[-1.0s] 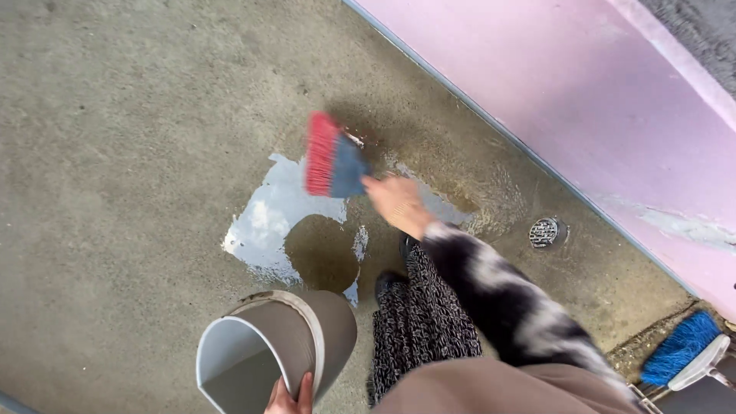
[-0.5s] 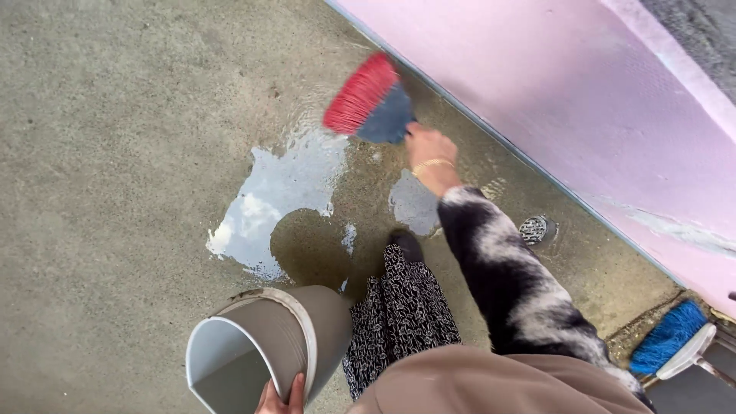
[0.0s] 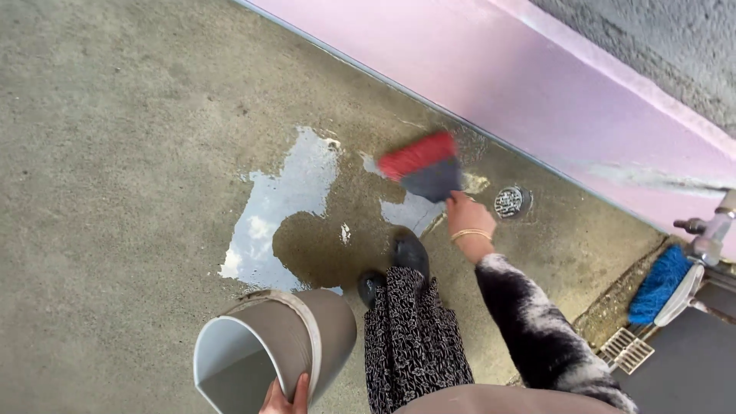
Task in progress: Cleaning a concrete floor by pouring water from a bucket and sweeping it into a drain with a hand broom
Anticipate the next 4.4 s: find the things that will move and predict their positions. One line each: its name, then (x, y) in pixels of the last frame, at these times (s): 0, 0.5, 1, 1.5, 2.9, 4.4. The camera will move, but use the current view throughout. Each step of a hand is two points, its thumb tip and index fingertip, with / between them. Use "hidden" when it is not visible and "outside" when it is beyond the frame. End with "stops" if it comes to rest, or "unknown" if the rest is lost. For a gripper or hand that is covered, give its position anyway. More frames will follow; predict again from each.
red-bristled grey hand broom: (423, 169) (431, 145) (407, 176) (491, 219) (469, 271) (569, 260)
grey plastic bucket: (273, 348) (275, 347) (283, 350) (286, 355) (311, 299) (353, 229)
left hand: (303, 377)/(290, 374) (308, 376)/(289, 373) (318, 383)/(300, 380) (321, 382)/(302, 390) (355, 335)/(342, 342) (401, 274)/(395, 271)
right hand: (450, 201)/(450, 196) (464, 178)/(466, 174) (434, 212)/(435, 204) (514, 251)/(515, 253) (508, 289)/(507, 272) (579, 290)/(583, 289)

